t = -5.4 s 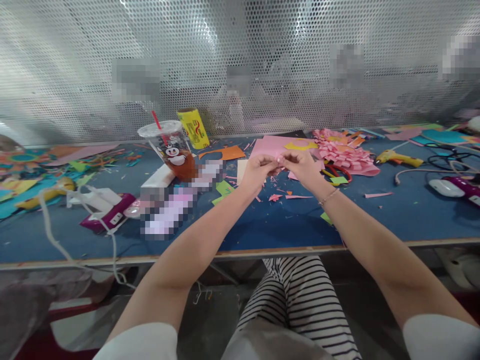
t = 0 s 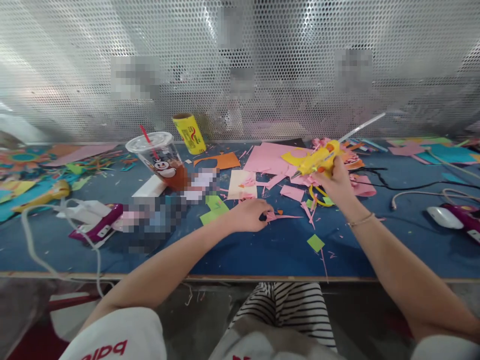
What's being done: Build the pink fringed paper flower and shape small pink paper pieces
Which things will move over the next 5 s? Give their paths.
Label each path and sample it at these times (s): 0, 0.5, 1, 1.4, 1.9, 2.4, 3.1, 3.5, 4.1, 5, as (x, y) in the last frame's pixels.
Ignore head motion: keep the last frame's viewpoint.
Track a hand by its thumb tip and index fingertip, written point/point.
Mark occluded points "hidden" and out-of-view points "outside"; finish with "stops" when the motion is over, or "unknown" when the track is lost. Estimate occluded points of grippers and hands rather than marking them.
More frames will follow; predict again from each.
yellow hot glue gun: hidden (308, 174) (303, 186) (306, 190) stops
small rolled pink paper piece: (271, 215) (271, 214) (269, 205) (267, 200) (268, 203) (266, 205) (269, 208) (268, 220) (271, 233) (276, 217)
left hand: (267, 222)/(275, 213) (271, 222)/(273, 217) (271, 206)/(269, 208) (270, 203)/(266, 202) (270, 205)/(266, 207) (268, 203)/(264, 206) (269, 210)/(269, 212) (269, 224)/(264, 232) (269, 236)/(262, 244) (271, 216)/(271, 229)

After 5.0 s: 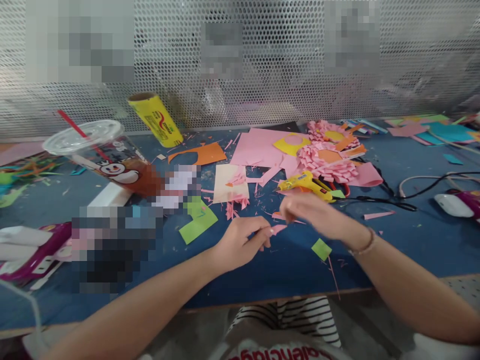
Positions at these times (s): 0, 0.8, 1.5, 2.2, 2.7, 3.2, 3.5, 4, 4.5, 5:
yellow hot glue gun: (306, 185) (306, 171) (296, 178) (293, 179) (294, 176) (290, 182) (299, 182) stops
small rolled pink paper piece: (276, 230) (260, 208) (256, 205) (255, 206) (255, 203) (220, 177) (218, 178) (221, 178) (249, 195) (248, 194)
small pink fringed paper flower: (237, 180) (237, 180) (237, 180) (237, 180) (237, 180) (237, 180) (237, 180) (242, 188) (272, 192) (272, 195)
left hand: (270, 229)/(270, 245) (258, 207)/(257, 205) (255, 205)/(255, 205) (256, 205)/(255, 206) (254, 202)/(252, 202) (223, 178)/(221, 176) (224, 180)/(222, 179) (225, 182)/(225, 180) (250, 199)/(247, 197) (247, 200)/(245, 197)
right hand: (288, 206)/(288, 221) (314, 179)/(313, 176) (300, 187)/(304, 176) (302, 187)/(303, 183) (296, 187)/(305, 177) (279, 193)/(282, 183) (236, 198)/(237, 201) (247, 196)/(240, 201) (269, 197)/(264, 195) (271, 200)/(271, 190)

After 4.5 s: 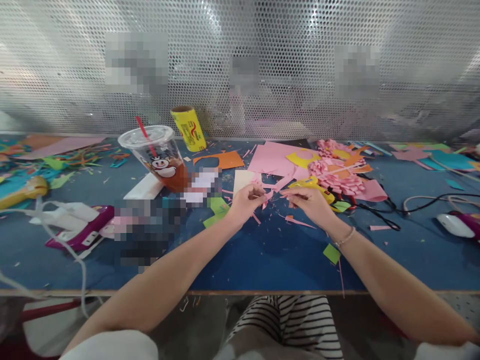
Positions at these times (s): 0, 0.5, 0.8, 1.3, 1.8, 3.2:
small rolled pink paper piece: (269, 195) (268, 194) (271, 195) (272, 196) (274, 201) (277, 200)
small pink fringed paper flower: (287, 195) (287, 198) (288, 196) (283, 197) stops
left hand: (270, 198)/(266, 196) (267, 198)/(265, 196) (271, 198)/(268, 198) (274, 200)/(269, 201) (276, 202)/(274, 202) (277, 202)/(276, 202)
right hand: (287, 197)/(282, 195) (289, 199)/(289, 192) (290, 199)/(287, 191) (284, 202)/(286, 200) (280, 205)/(285, 204) (284, 203)/(287, 203)

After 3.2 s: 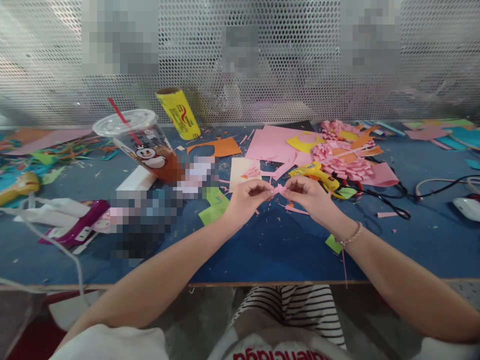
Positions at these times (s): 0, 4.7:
small rolled pink paper piece: (275, 190) (250, 173)
small pink fringed paper flower: (281, 189) (268, 182)
left hand: (275, 192)/(274, 192) (247, 174)/(244, 173)
right hand: (282, 192)/(286, 192) (277, 184)/(265, 176)

